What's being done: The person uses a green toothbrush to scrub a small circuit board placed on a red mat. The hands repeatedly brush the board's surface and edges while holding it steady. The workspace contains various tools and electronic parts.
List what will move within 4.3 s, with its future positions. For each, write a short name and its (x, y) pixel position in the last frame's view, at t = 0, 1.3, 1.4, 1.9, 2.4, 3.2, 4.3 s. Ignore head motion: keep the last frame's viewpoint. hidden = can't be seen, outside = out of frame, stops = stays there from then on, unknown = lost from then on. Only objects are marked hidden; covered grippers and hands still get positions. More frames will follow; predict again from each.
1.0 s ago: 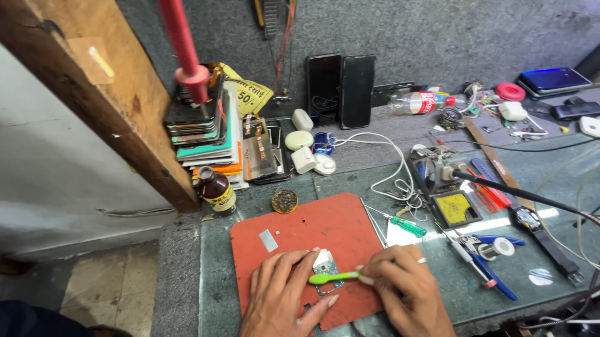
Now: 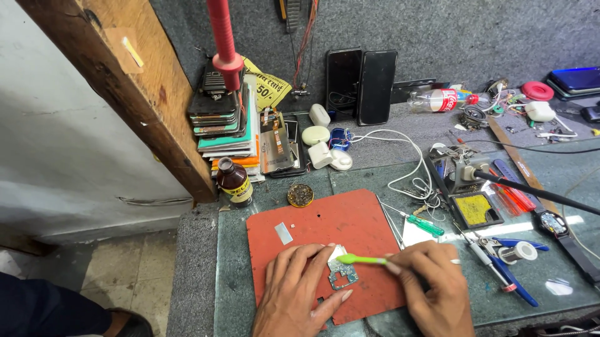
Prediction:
green toothbrush: (374, 260) (368, 269) (371, 265) (375, 263) (376, 262) (368, 272) (370, 268)

